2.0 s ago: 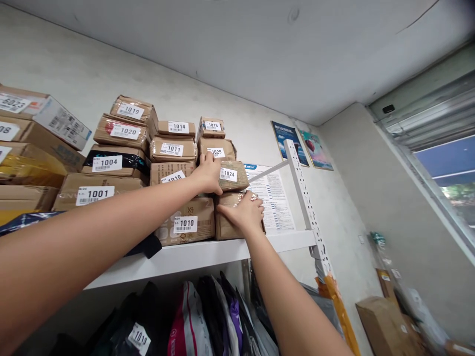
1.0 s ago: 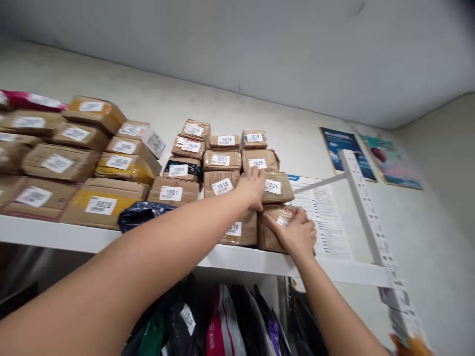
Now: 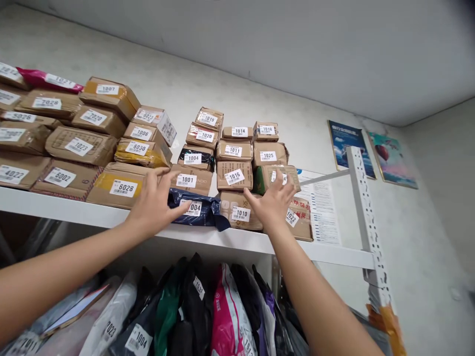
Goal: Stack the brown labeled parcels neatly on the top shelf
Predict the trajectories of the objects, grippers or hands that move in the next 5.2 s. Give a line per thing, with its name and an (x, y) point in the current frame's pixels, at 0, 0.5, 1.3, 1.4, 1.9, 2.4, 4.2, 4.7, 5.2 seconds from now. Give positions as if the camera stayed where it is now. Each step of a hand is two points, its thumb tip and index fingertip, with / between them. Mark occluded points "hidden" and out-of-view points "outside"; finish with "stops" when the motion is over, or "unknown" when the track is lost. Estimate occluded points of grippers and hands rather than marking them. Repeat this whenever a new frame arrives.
smartphone: hidden hidden hidden hidden hidden hidden (77, 304) (90, 310) outside
left hand: (188, 198)/(177, 172) (212, 182)/(179, 154) (252, 185)/(225, 159) (251, 186)/(226, 160) (248, 168)/(217, 149) (248, 170)/(219, 151) unknown
right hand: (246, 188)/(277, 171) (260, 181)/(292, 167) (252, 202)/(272, 188) (240, 214)/(256, 200) (231, 218)/(254, 204) (231, 218)/(253, 205) (71, 310)/(79, 296) (105, 292)/(107, 298) outside

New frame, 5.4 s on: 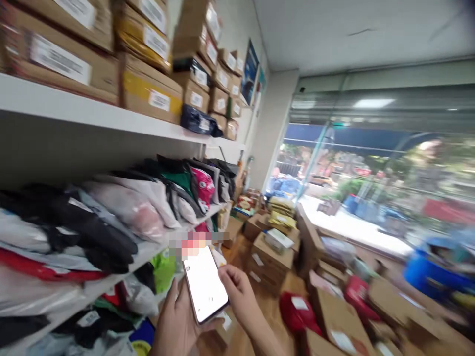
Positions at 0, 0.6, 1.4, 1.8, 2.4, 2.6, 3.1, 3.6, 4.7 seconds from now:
smartphone: (204, 282) outside outside outside outside outside outside outside outside
left hand: (180, 284)/(206, 278) outside outside outside unknown
right hand: (219, 267)/(218, 282) outside unknown

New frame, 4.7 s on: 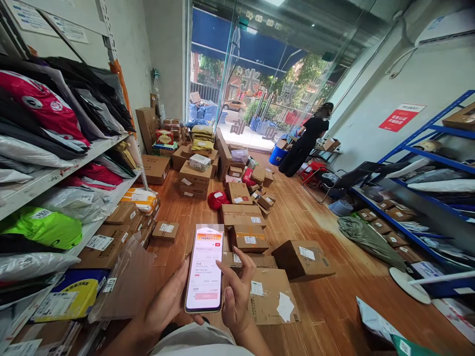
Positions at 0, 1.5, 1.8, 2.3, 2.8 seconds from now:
left hand: (190, 259)/(206, 247) (188, 266)/(205, 254) stops
right hand: (229, 289)/(217, 263) (230, 299)/(217, 275) (218, 270)/(213, 258) (214, 267)/(209, 264) (224, 264)/(210, 260)

